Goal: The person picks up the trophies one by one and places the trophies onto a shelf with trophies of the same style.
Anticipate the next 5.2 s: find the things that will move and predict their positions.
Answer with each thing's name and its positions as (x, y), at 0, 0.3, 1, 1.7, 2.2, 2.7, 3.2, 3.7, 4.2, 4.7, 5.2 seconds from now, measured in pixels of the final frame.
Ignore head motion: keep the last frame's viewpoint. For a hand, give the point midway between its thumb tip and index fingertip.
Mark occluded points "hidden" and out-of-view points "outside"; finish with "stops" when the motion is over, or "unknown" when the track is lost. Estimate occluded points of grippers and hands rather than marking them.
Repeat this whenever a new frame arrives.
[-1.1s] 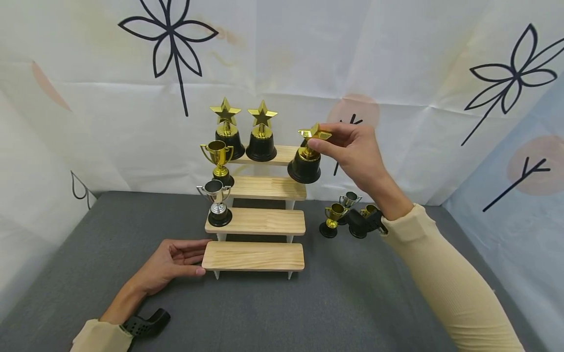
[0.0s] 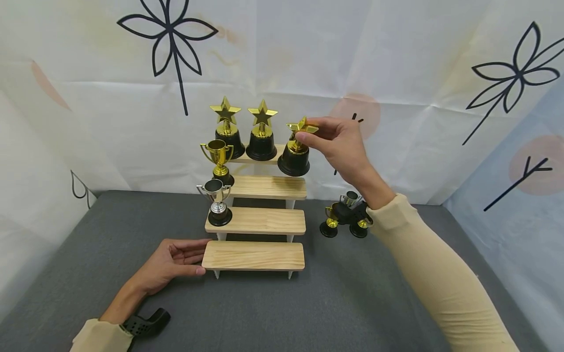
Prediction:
gold star trophy with black base: (297, 148) (295, 148) (294, 144) (295, 140) (295, 137) stops
right hand: (298, 129) (296, 130) (294, 126) (293, 123) (294, 121) (295, 118) (294, 116) (295, 116) stops

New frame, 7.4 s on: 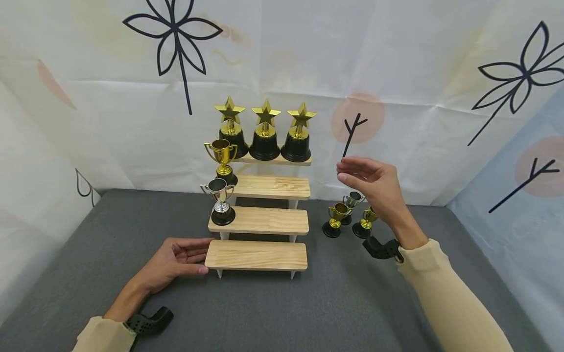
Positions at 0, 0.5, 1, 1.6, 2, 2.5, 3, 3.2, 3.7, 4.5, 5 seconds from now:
right hand: (340, 169) (342, 183) (342, 195) (344, 205) (349, 208) (368, 202) (384, 200) (384, 201) (374, 209) stops

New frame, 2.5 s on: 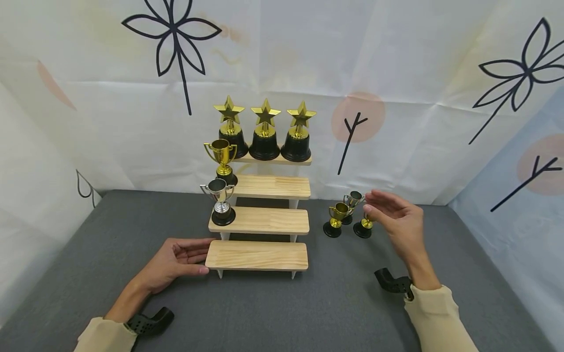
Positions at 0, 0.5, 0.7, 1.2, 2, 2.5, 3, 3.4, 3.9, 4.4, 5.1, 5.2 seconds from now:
small gold cup trophy: (368, 222) (368, 222) (368, 222) (368, 222) (368, 222) (368, 223) (368, 223) (369, 222) (372, 221) (374, 217) stops
right hand: (369, 201) (384, 199) (385, 200) (375, 208) (373, 211) (374, 213) (373, 214) (375, 213) (379, 210) (382, 206) (384, 203) (385, 203)

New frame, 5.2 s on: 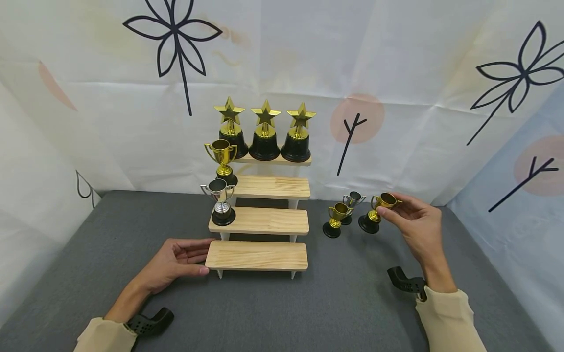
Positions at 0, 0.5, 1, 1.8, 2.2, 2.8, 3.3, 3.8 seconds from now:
small gold cup trophy: (376, 213) (372, 213) (365, 215) (359, 217) (355, 215) (349, 204) (339, 197) (327, 190)
right hand: (384, 203) (379, 203) (372, 205) (365, 207) (361, 205) (354, 193) (342, 185) (329, 177)

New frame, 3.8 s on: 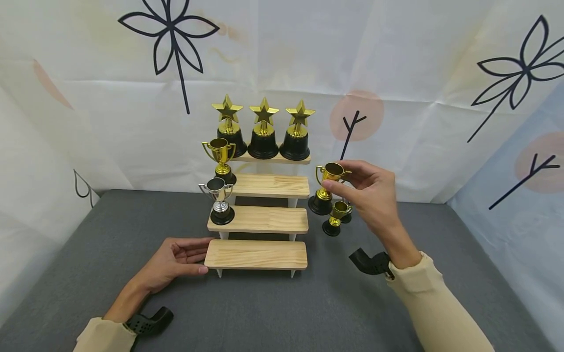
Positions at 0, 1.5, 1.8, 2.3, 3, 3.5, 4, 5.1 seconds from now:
small gold cup trophy: (326, 189) (284, 172) (278, 172) (271, 170) (267, 166) (266, 165) stops
right hand: (328, 175) (283, 157) (276, 157) (270, 154) (265, 150) (264, 149) (262, 149) (260, 151)

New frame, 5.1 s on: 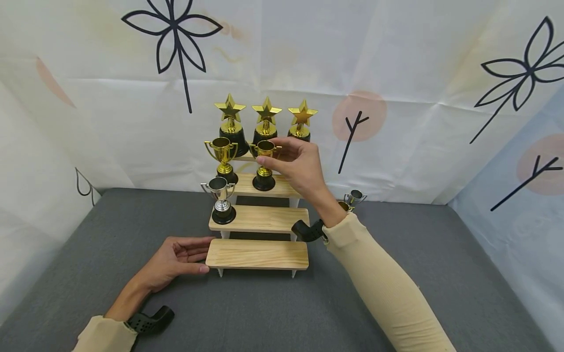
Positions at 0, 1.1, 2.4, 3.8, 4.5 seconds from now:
right hand: (262, 151) (264, 152) (283, 165) (305, 197) (320, 204)

